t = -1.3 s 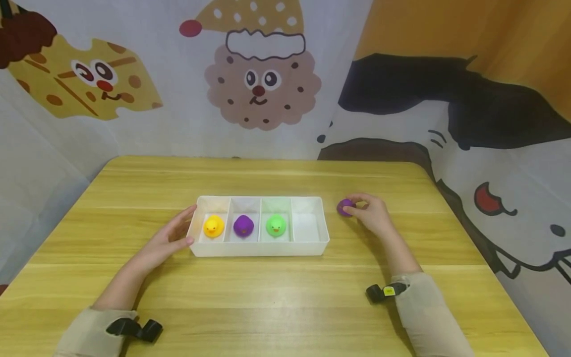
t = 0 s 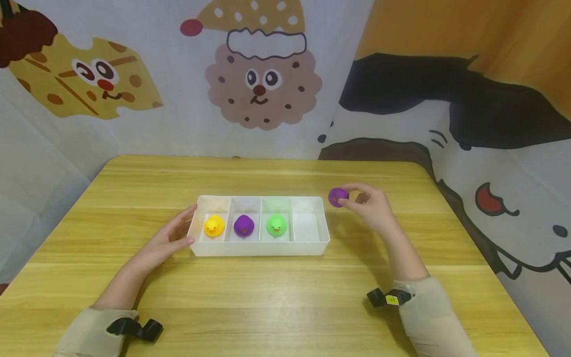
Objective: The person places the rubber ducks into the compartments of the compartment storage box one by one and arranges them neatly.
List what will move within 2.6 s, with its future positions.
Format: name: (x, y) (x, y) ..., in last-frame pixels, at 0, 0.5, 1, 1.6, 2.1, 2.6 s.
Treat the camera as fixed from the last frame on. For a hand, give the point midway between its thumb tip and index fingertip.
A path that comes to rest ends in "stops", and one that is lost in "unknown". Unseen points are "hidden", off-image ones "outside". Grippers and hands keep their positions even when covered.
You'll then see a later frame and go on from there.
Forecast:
purple rubber duck: (338, 197) (325, 203) (314, 214) (308, 222) (306, 225) (306, 227)
right hand: (342, 196) (331, 202) (317, 213) (311, 221) (308, 224) (309, 226)

